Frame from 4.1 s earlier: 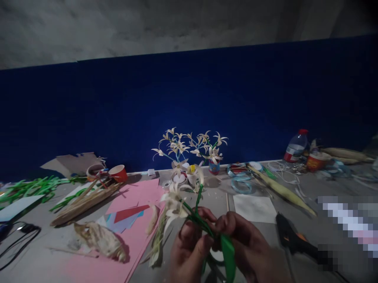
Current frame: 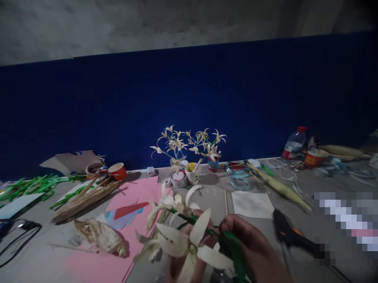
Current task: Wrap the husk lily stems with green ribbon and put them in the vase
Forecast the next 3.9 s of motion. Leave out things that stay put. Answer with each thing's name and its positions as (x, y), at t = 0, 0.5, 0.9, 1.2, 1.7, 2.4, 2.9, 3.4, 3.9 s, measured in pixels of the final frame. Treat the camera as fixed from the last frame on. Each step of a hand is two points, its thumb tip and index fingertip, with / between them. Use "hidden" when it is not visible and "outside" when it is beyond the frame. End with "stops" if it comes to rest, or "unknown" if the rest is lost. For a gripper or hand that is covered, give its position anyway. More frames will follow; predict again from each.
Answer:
husk lily branch with green stems: (189, 224) (189, 222) (191, 220) (201, 204) (194, 212) (211, 210) (216, 209) stops
green ribbon: (235, 252) (239, 251) (243, 251) (240, 247) (240, 241) (235, 259) stops
right hand: (219, 231)/(223, 241) (226, 230)/(221, 242) (219, 234)/(219, 242) (219, 226)/(222, 233) (220, 226)/(220, 237) (218, 222)/(219, 215) (219, 228)/(223, 217) (221, 227)/(226, 226) (221, 228)/(227, 228)

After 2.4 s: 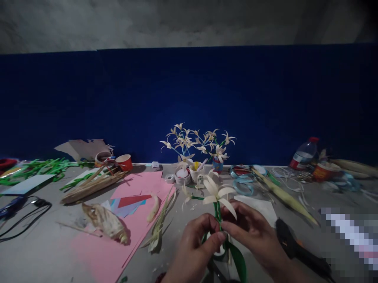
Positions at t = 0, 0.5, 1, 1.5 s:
right hand: (223, 221)/(224, 215) (224, 228)/(228, 218) (226, 227)/(231, 226) (226, 228)/(233, 229)

